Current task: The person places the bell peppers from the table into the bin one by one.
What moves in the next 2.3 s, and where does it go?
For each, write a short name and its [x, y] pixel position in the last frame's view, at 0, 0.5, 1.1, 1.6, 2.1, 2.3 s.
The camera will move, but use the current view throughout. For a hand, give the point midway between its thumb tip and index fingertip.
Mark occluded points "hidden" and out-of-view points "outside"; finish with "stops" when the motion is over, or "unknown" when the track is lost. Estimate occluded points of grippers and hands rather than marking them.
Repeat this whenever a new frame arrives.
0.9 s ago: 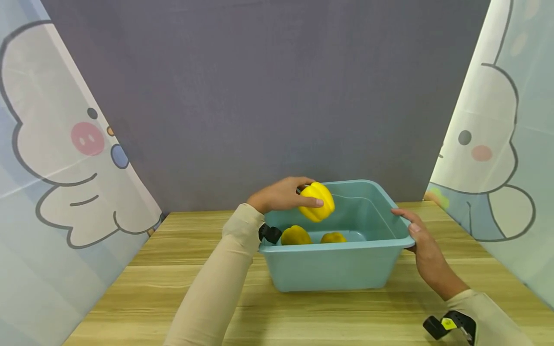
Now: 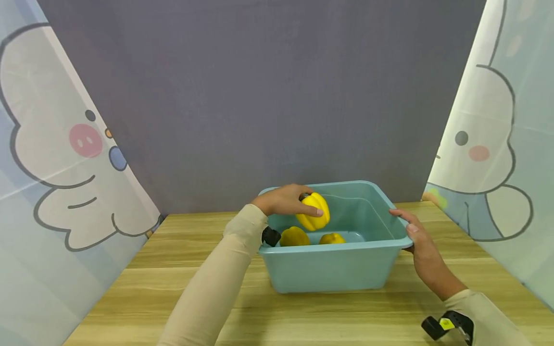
yellow bell pepper: [313, 211] [314, 212] [320, 208] [321, 203] [328, 202] [330, 202]
left hand: [320, 210] [321, 210] [326, 203] [329, 198] [337, 197] [339, 195]

